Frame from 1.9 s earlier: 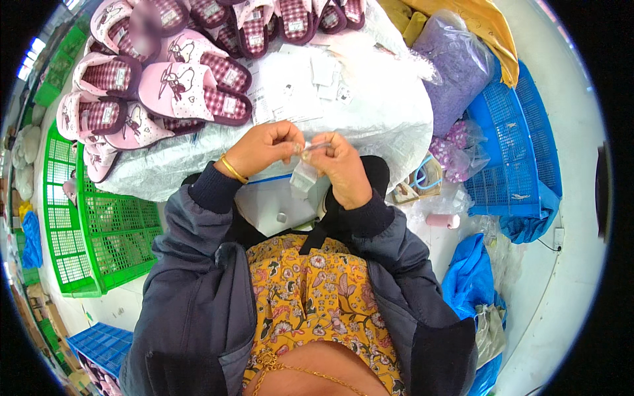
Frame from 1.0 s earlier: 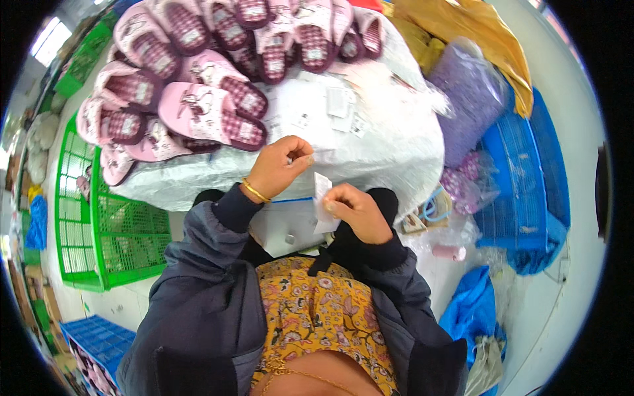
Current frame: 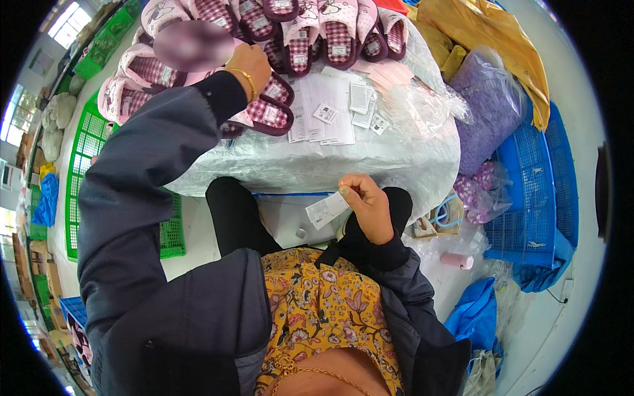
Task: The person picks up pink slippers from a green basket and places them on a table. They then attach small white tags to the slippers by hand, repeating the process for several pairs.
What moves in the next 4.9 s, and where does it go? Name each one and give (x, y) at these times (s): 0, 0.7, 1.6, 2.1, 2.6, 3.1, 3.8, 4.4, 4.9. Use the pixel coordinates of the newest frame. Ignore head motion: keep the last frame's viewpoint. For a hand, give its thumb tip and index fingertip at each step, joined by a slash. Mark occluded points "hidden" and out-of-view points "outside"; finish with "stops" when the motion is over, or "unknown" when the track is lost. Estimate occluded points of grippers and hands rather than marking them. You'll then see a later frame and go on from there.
bunch of paper hang tags on a string: (327, 210) (343, 186) (330, 188) (328, 191) (324, 191) (318, 181) (315, 175) (312, 161) hidden
pink slipper with plaid insole (first pair, left): (250, 111) (287, 128) (292, 134) (293, 136) (295, 137) (288, 135) (286, 133) (291, 127) (294, 127)
pink slipper with plaid insole (first pair, right): (268, 85) (327, 110) (326, 110) (327, 111) (328, 111) (330, 114) (325, 110) (324, 103) (324, 103)
left hand: (255, 78)/(251, 74) (302, 103)/(318, 95) (313, 104)/(314, 101) (309, 106)/(317, 104) (313, 107)/(318, 104) (315, 94)/(316, 91) (307, 104)/(308, 100) (292, 128)/(299, 112) (298, 130)/(306, 110)
right hand: (344, 190)/(343, 186) (352, 173)/(351, 167) (324, 124)/(331, 114) (325, 122)/(332, 114) (322, 119)/(331, 112) (321, 115)/(329, 112) (314, 110)/(316, 109) (302, 132)/(306, 120) (311, 124)/(312, 112)

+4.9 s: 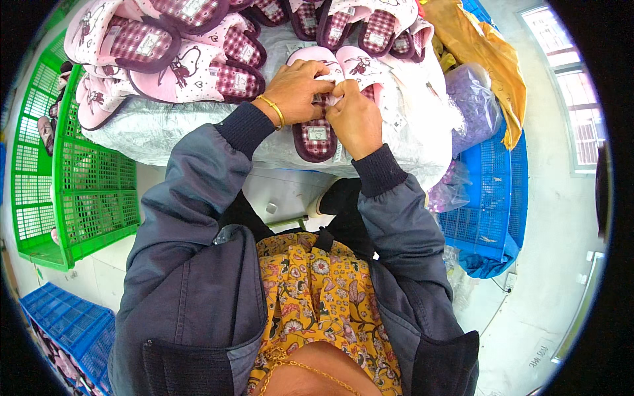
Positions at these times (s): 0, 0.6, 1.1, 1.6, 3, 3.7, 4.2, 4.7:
bunch of paper hang tags on a string: hidden hidden hidden hidden hidden (342, 143) (337, 134) (355, 145)
left hand: (317, 109)/(330, 89) (319, 108)/(330, 87) (322, 108)/(332, 91) (323, 109)/(332, 91) (319, 91)/(324, 85) (322, 73)/(316, 71) stops
right hand: (336, 107)/(341, 94) (337, 100)/(339, 91) (334, 104)/(339, 92) (334, 103)/(338, 92) (332, 98)/(338, 89) (338, 170)/(347, 156) (330, 152)/(338, 146) (362, 154)/(360, 149)

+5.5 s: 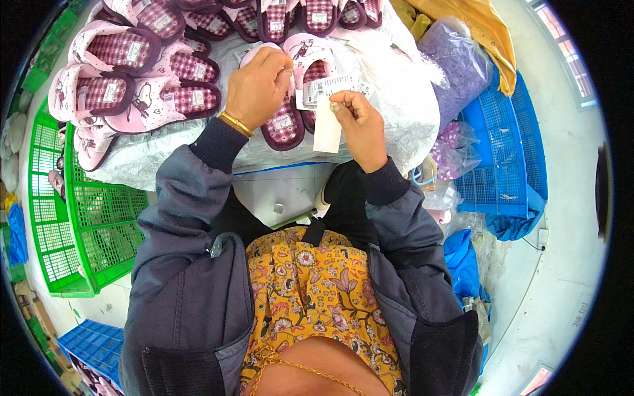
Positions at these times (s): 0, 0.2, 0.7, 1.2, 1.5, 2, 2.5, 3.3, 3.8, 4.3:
bunch of paper hang tags on a string: (329, 109) (326, 108) (322, 105) (315, 107) (315, 109) (316, 112) (316, 116) (318, 102) (321, 102) (296, 123)
left hand: (287, 70)/(289, 65) (293, 79)/(295, 74) (295, 80)/(300, 80) (304, 89)/(313, 83) (312, 91)/(316, 85) (315, 93)/(317, 87) (314, 96)/(313, 92) (275, 103)/(278, 93) (271, 117)/(272, 110) (271, 115)/(272, 109)
right hand: (333, 107)/(333, 100) (331, 107)/(333, 101) (333, 102)/(332, 96) (330, 92)/(333, 79) (328, 89)/(330, 76) (328, 89)/(331, 80) (326, 98)/(325, 89) (333, 105)/(352, 81) (343, 107)/(361, 88) (316, 140)/(326, 124)

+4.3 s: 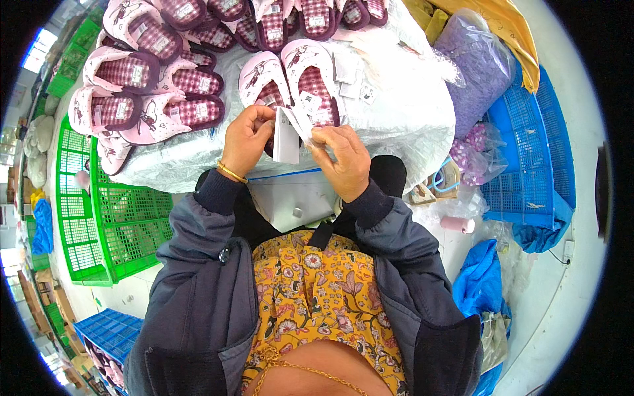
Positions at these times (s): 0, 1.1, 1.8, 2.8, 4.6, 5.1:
bunch of paper hang tags on a string: (293, 131) (337, 19) hidden hidden hidden hidden
pink slipper with plaid insole (first pair, left): (267, 100) (260, 36) (277, 3) stops
pink slipper with plaid insole (first pair, right): (313, 87) (319, 2) outside stops
pink slipper with plaid insole (second pair, left): (144, 29) (144, 29) (144, 29) (141, 21) (233, 98) (233, 98)
pink slipper with plaid insole (second pair, right): (179, 8) (179, 8) (179, 8) outside (274, 71) (274, 71)
left hand: (272, 123)/(273, 117) (286, 8)/outside outside (151, 8)/outside unknown
right hand: (312, 147)/(317, 131) (388, 159)/(390, 155) (382, 155)/(384, 153) (378, 151)/(380, 150) (367, 156)/(368, 153) (412, 158)/(391, 153)

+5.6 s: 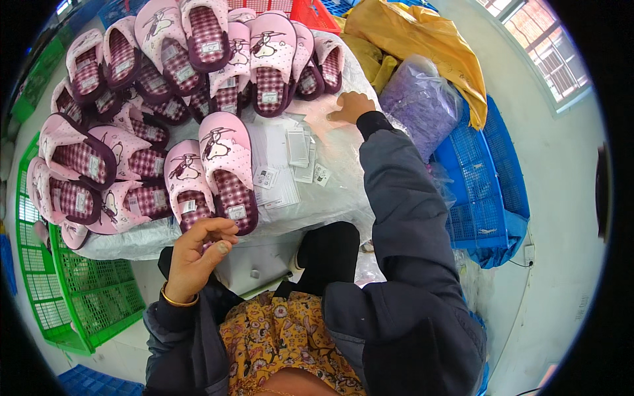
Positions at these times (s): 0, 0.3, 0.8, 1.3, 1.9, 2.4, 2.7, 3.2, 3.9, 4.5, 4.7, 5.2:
pale pink paper hang tag: (332, 115) (328, 115) (329, 114) (269, 200) (338, 138) (343, 111) (343, 142) (362, 153) (355, 209) (353, 218) (352, 220) (337, 224)
thin clear tag string: hidden hidden hidden hidden hidden hidden hidden hidden (349, 227) (350, 258) (344, 255) (343, 275)
left hand: (227, 244)/(231, 224) (236, 247)/(240, 229) (246, 250)/(251, 235) (261, 204)/(261, 197) (326, 138)/(325, 140) (334, 108)/(334, 111) (355, 134)/(352, 138) (356, 147)/(352, 153) (344, 217)/(344, 209) (337, 226)/(338, 221) (335, 228)/(335, 224) (327, 226)/(325, 222)
right hand: (331, 119)/(340, 105) (328, 119)/(337, 108) (321, 111)/(328, 109) (298, 180)/(298, 174) (340, 178)/(342, 174) (318, 170)/(313, 163) (318, 182)/(318, 175) (328, 242)/(329, 238) (350, 213)/(358, 202) (350, 222)/(351, 211) (348, 225)/(351, 213) (349, 237)/(345, 225)

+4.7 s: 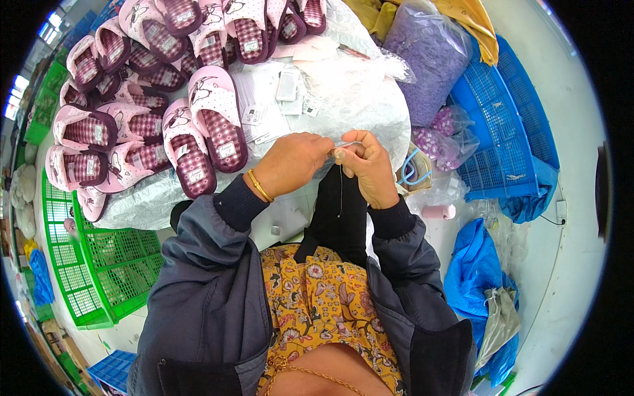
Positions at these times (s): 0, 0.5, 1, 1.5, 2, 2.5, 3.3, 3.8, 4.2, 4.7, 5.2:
pale pink paper hang tag: (343, 145) (328, 152) (336, 155) (338, 160) (319, 171) (314, 187) (306, 184) (302, 197) (298, 190) (297, 181) (297, 174)
thin clear tag string: (341, 185) (344, 209) (355, 218) (359, 217) (342, 222) (316, 196) (307, 198) (300, 191) (297, 180) (290, 156) (284, 135)
left hand: (326, 155)/(326, 151) (318, 154)/(316, 151) (323, 161)/(320, 159) (328, 163)/(328, 160) (312, 170)/(315, 177) (311, 182)/(314, 183) (296, 187)/(295, 183) (296, 193)/(294, 186) (289, 181)/(287, 172) (261, 151)/(259, 129) (263, 150)/(261, 131)
right hand: (339, 151)/(344, 140) (344, 165)/(340, 154) (340, 160)/(345, 146) (338, 164)/(339, 158) (324, 184)/(325, 184) (322, 179)/(321, 179) (317, 197)/(316, 185) (307, 195)/(308, 186) (304, 186)/(305, 177) (290, 140)/(289, 125) (287, 138)/(291, 126)

